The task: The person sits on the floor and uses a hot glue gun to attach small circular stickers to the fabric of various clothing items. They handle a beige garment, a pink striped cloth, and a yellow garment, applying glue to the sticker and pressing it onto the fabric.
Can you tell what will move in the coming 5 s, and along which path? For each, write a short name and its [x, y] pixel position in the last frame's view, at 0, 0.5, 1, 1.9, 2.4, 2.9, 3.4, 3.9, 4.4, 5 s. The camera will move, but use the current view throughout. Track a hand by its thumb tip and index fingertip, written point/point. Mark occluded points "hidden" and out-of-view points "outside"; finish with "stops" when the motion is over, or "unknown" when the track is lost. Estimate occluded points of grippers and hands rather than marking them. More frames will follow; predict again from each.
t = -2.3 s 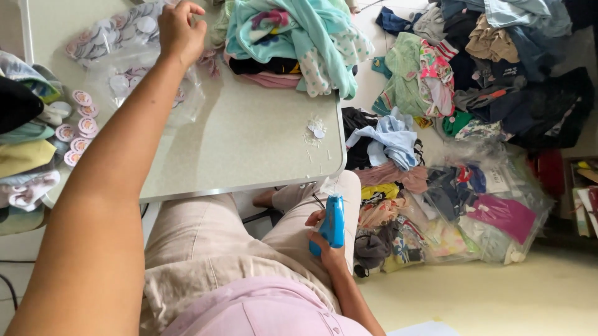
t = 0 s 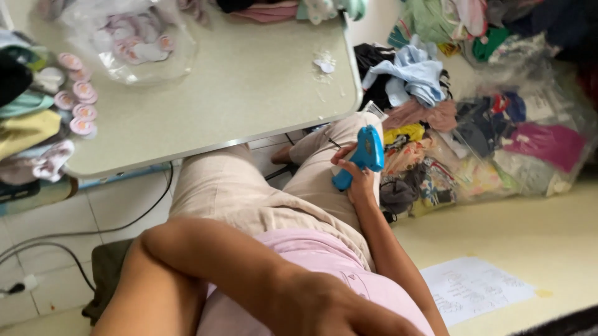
blue tagging gun: [364, 154] [357, 155] [345, 142] [325, 143] [324, 137] [332, 137] [337, 134] [359, 138] [367, 139] [374, 143]
left hand: outside [392, 299]/[406, 327] outside [257, 179]/[255, 182] [250, 176]/[249, 179] [253, 176]/[248, 181] [254, 178]/[253, 181] [273, 175]/[274, 175] [279, 167]/[290, 163] [275, 137]/[285, 139]
right hand: [338, 159]/[347, 148] [334, 159]/[341, 153] [324, 148]/[328, 138] [302, 151]/[308, 140] [301, 146]/[308, 135] [308, 142]/[314, 133] [313, 140]/[320, 131] [335, 140]/[342, 133] [344, 141]/[351, 133] [360, 141]/[362, 134]

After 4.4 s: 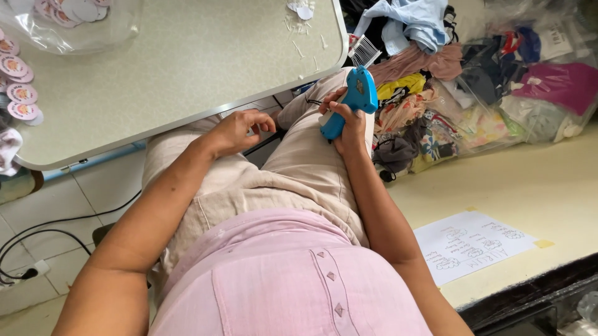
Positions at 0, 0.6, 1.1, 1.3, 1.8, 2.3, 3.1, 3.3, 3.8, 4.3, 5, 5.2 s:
blue tagging gun: [356, 97] [365, 100] [405, 108] [412, 105] [403, 82] [401, 89] [398, 97] [397, 99] [385, 90] [382, 55] [371, 69] [376, 68]
pink striped garment: [419, 63] [419, 63] [419, 63] [419, 63] [419, 63] [419, 63] [419, 63] [419, 63] [419, 63] [419, 63] [419, 63] [412, 52]
white plastic fastener scraps: [301, 15] [301, 15] [301, 15] [301, 15] [301, 15] [294, 14] [292, 6] stops
left hand: [260, 138]/[272, 131] [250, 103]/[262, 105] [245, 91]/[260, 95] [264, 79]/[280, 89] [284, 38]/[298, 42] [296, 72]/[301, 22] [285, 38]/[297, 21] [295, 40]/[300, 35] [374, 59]/[383, 54] [386, 52]/[384, 50] [385, 49]/[384, 46] [385, 47]/[385, 43]
right hand: [330, 101]/[338, 91] [349, 99]/[351, 91] [401, 97]/[396, 96] [411, 94]/[407, 95] [395, 72]/[392, 76] [393, 77]/[391, 80] [390, 84]/[387, 88] [390, 86]/[388, 89] [381, 79]/[378, 80] [366, 56]/[373, 56] [360, 69]/[364, 74] [362, 69]/[366, 72]

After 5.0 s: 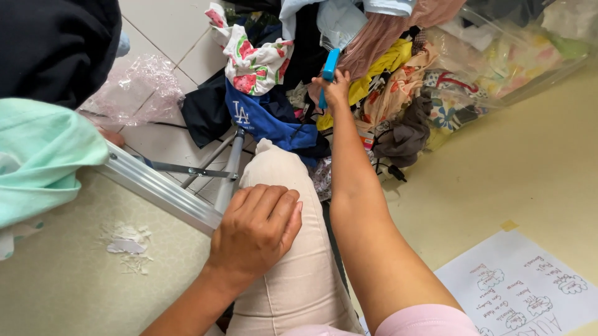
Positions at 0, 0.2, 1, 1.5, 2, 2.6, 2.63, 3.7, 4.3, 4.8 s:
blue tagging gun: [330, 69] [335, 65] outside outside outside outside outside outside outside outside
pink striped garment: [376, 39] [375, 38] [421, 241] outside outside outside outside outside outside outside
left hand: [297, 201]/[294, 197] [295, 203]/[292, 197] [326, 266]/[328, 239] outside outside outside outside outside outside outside
right hand: [314, 77]/[323, 78] [317, 76]/[324, 77] [452, 236]/[453, 207] outside outside outside outside outside outside outside

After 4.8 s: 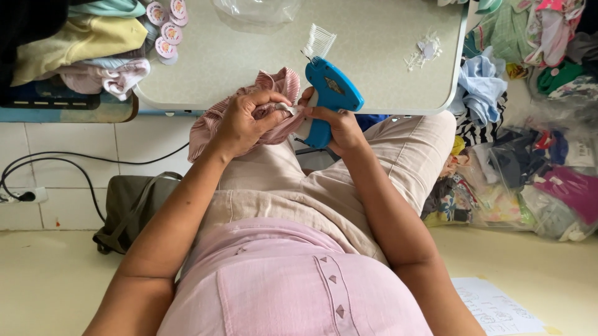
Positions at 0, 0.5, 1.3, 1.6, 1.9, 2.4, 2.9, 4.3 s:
blue tagging gun: [330, 93] [325, 95] [379, 80] [447, 88] [459, 92] [458, 94] [461, 79] [361, 90]
pink striped garment: [252, 114] [246, 115] [252, 114] [257, 111] [232, 97] [249, 101] [250, 100] [258, 102]
left hand: [287, 113]/[292, 102] [287, 115]/[283, 112] [278, 114]/[283, 105] [257, 98]/[260, 86] [187, 52]/[186, 46] [268, 97]/[274, 93] [269, 96]/[274, 93] [274, 97]/[285, 96]
right hand: [301, 110]/[303, 93] [289, 120]/[295, 100] [351, 77]/[356, 67] [429, 69]/[439, 66] [439, 76]/[452, 75] [439, 77]/[447, 75] [451, 63]/[450, 57] [347, 107]/[327, 94]

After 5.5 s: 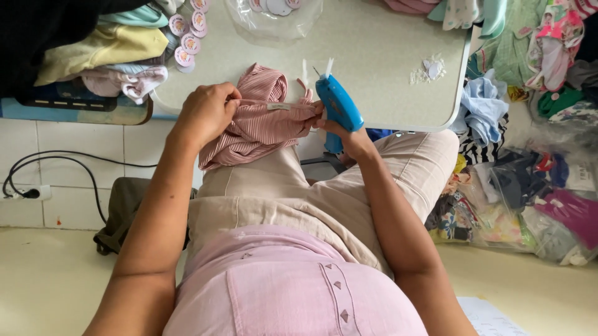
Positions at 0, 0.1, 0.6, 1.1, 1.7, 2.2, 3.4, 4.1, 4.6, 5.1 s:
blue tagging gun: [338, 106] [340, 102] [343, 98] [344, 100] [347, 102] [323, 135] [325, 142] [363, 134] [333, 146] [321, 153]
pink striped garment: [260, 119] [263, 117] [271, 113] [270, 116] [267, 116] [266, 126] [266, 126] [270, 120] [264, 116] [260, 116]
round pink paper tag: hidden hidden hidden [259, 7] [276, 15] [295, 71] [306, 96] [358, 89] hidden hidden
left hand: [235, 104]/[238, 102] [242, 97]/[242, 88] [281, 16]/outside [271, 26]/[272, 35] [269, 12]/[275, 20] [284, 72]/[286, 69] [298, 99]/[303, 87] [284, 100]/[290, 85] [273, 110]/[273, 88] [274, 109]/[281, 100]
right hand: [315, 122]/[316, 112] [314, 118]/[315, 109] [325, 112]/[323, 101] [324, 114]/[322, 104] [328, 115]/[326, 103] [299, 145]/[307, 120] [301, 150]/[308, 128] [334, 135]/[327, 125] [306, 158]/[303, 146] [299, 164]/[301, 154]

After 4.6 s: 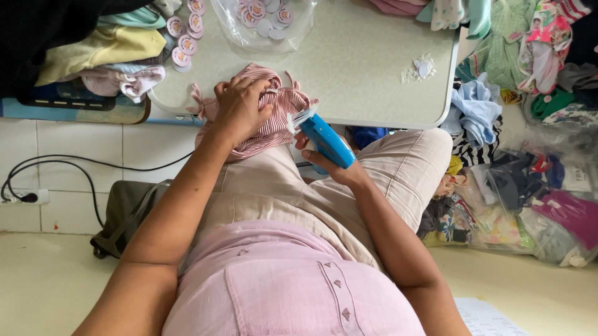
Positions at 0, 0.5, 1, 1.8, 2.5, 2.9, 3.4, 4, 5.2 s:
blue tagging gun: [325, 140] [314, 147] [317, 143] [315, 150] [317, 148] stops
left hand: [268, 108]/[268, 87] [268, 106]/[275, 97] [276, 113]/[281, 99] [277, 111]/[290, 89] [273, 110]/[288, 92] [274, 108]/[291, 94] [283, 114]/[294, 101] [280, 108]/[289, 103] [269, 110]/[278, 103]
right hand: [299, 152]/[296, 140] [292, 157]/[294, 147] [294, 152]/[297, 143] [295, 156]/[297, 141] [297, 156]/[298, 139] [297, 154]/[299, 137] [300, 150]/[303, 135] [302, 147]/[308, 132] [302, 147]/[309, 138]

